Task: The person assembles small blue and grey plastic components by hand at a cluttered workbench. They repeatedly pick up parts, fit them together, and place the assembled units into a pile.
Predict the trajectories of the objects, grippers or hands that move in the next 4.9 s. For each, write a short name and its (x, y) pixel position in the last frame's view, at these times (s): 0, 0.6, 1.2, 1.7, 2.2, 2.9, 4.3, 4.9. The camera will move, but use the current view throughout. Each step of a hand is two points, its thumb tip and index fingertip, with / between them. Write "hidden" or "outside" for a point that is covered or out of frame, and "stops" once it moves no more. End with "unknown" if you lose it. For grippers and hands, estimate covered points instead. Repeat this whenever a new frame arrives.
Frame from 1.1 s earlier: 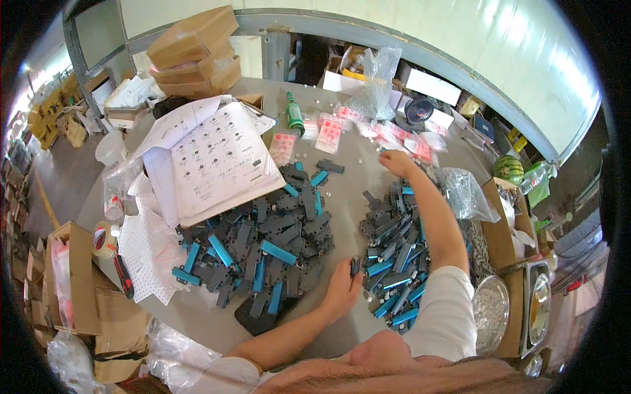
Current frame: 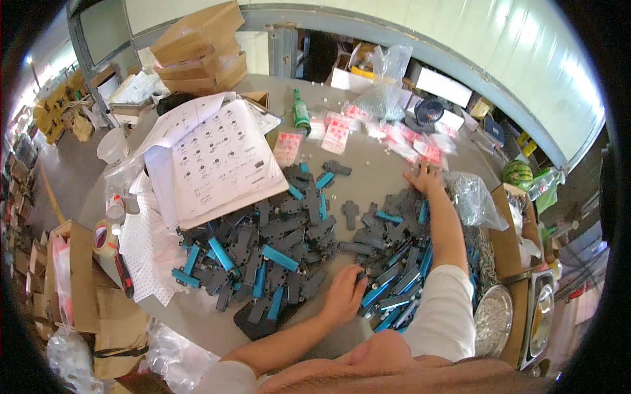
grey and blue plastic component: (361, 275) (366, 271) (368, 274) (371, 274) (370, 273) (370, 273) (360, 255) (368, 288)
flat grey plastic cover: hidden hidden hidden hidden hidden hidden (390, 252) (376, 289)
pile of grey and blue plastic parts: (396, 256) (404, 256) (414, 267) (413, 266) (417, 266) (420, 266) (432, 274) (432, 274)
left hand: (365, 279)/(361, 269) (370, 276)/(365, 267) (371, 276)/(369, 268) (375, 278)/(372, 270) (373, 277)/(370, 268) (374, 277)/(372, 268) (366, 265)/(363, 247) (361, 275)/(378, 278)
right hand: (409, 173)/(426, 160) (398, 197)/(405, 186) (421, 228)/(415, 217) (379, 205)/(389, 187) (374, 213)/(381, 192) (425, 229)/(430, 217) (391, 265)/(388, 254) (383, 293)/(377, 293)

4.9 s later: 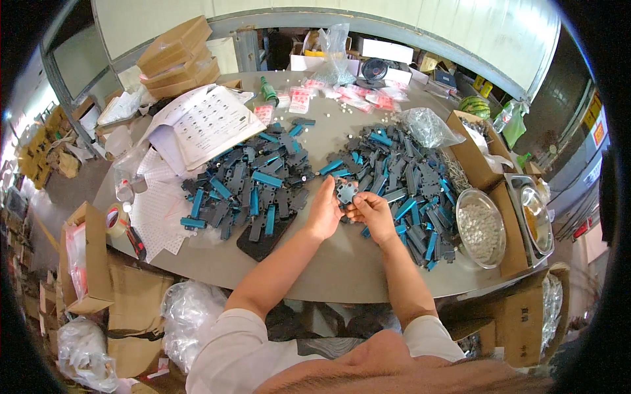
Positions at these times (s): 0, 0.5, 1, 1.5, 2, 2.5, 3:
flat grey plastic cover: (348, 193) (352, 185) (357, 204) (350, 197) hidden hidden hidden
left hand: (330, 178)/(346, 182) (337, 183)/(349, 176) (338, 184)/(343, 176) (344, 187)/(349, 181) (333, 185)/(332, 182) (337, 194)/(338, 188) (351, 201)/(357, 198)
right hand: (356, 198)/(352, 201) (360, 198)/(360, 187) (351, 204)/(355, 193) (355, 200)/(356, 205) (387, 215)/(396, 206) (385, 215)/(389, 209) (382, 194)/(382, 190)

